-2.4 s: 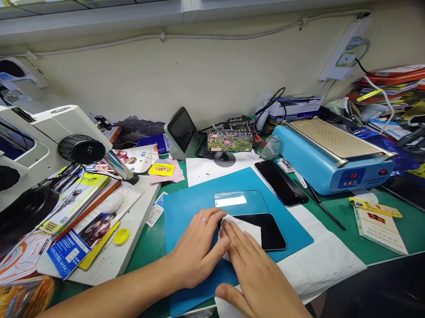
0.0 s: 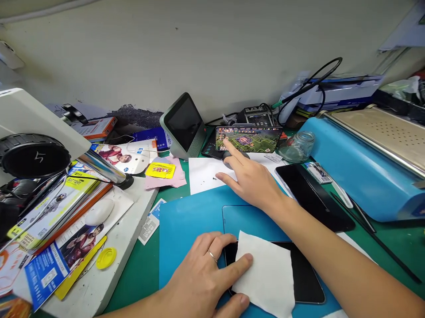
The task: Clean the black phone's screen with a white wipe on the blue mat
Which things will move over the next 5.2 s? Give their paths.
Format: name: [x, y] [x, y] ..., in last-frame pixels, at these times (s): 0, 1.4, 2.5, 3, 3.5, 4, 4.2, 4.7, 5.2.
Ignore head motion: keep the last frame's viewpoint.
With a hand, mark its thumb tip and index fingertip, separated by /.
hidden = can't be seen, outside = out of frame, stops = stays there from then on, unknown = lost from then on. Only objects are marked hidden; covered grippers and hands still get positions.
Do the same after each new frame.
right hand: [218, 173]/[226, 167] [224, 171]/[230, 171] [222, 168]/[228, 166] [221, 169]/[227, 168] [231, 165]/[236, 171] [240, 164]/[245, 174] [240, 164]/[245, 173] [229, 174]/[234, 177] [228, 174]/[233, 174]

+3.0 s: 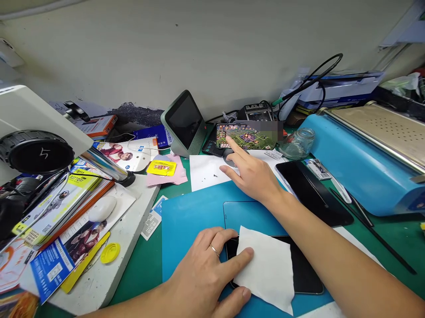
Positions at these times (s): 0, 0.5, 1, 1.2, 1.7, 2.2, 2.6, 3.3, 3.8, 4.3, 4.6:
right hand: [222, 166]/[227, 165] [232, 162]/[237, 167] [241, 161]/[246, 171] [241, 161]/[246, 170] [230, 171]/[235, 173] [229, 171]/[233, 171] [230, 171]/[235, 173] [248, 163]/[247, 175] [249, 161]/[248, 175] [253, 161]/[252, 176] [253, 162]/[251, 176]

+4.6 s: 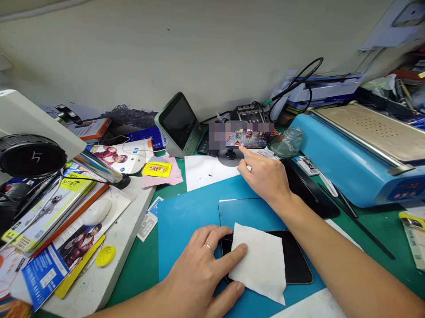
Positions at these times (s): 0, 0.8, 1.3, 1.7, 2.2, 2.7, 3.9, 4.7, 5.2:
right hand: [246, 160]/[244, 174] [247, 157]/[249, 173] [260, 147]/[252, 152] [239, 155]/[238, 166] [252, 149]/[245, 156] [267, 144]/[275, 124] [255, 144]/[264, 128] stops

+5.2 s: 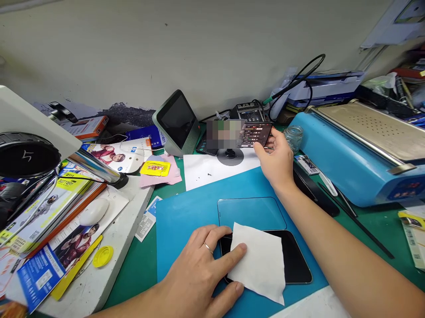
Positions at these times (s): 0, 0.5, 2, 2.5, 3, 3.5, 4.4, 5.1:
right hand: [255, 144]/[262, 129] [255, 145]/[263, 129] [257, 144]/[264, 129] [255, 146]/[264, 127] [252, 149]/[267, 121] [245, 152]/[246, 130] [258, 142]/[274, 120] [265, 130]/[266, 128]

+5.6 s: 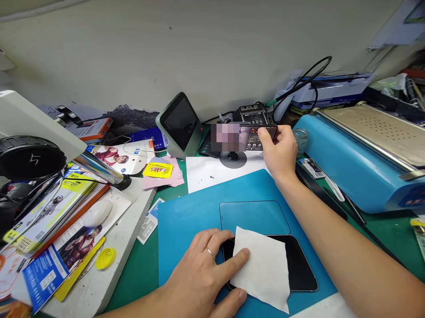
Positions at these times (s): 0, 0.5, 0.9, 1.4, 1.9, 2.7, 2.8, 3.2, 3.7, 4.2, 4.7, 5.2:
right hand: [259, 130]/[268, 132] [265, 141]/[265, 135] [263, 143]/[265, 136] [262, 140]/[263, 137] [258, 150]/[270, 127] [270, 126]/[268, 131] [271, 126]/[268, 131] [272, 127]/[267, 131] [262, 139]/[270, 120] [261, 138]/[270, 122] [256, 143]/[273, 117] [258, 146]/[276, 116]

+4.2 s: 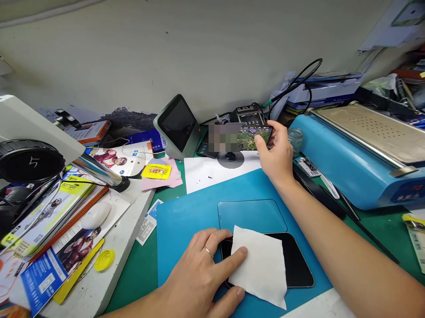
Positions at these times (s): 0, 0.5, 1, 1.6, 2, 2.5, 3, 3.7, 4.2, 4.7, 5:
right hand: [257, 138]/[265, 123] [253, 143]/[268, 118] [255, 146]/[270, 116] [240, 157]/[234, 156] [240, 156]/[232, 151] [240, 156]/[232, 151] [252, 151]/[242, 152] [242, 161]/[234, 165] [259, 147]/[272, 124] [233, 146]/[272, 110] [233, 146]/[272, 110]

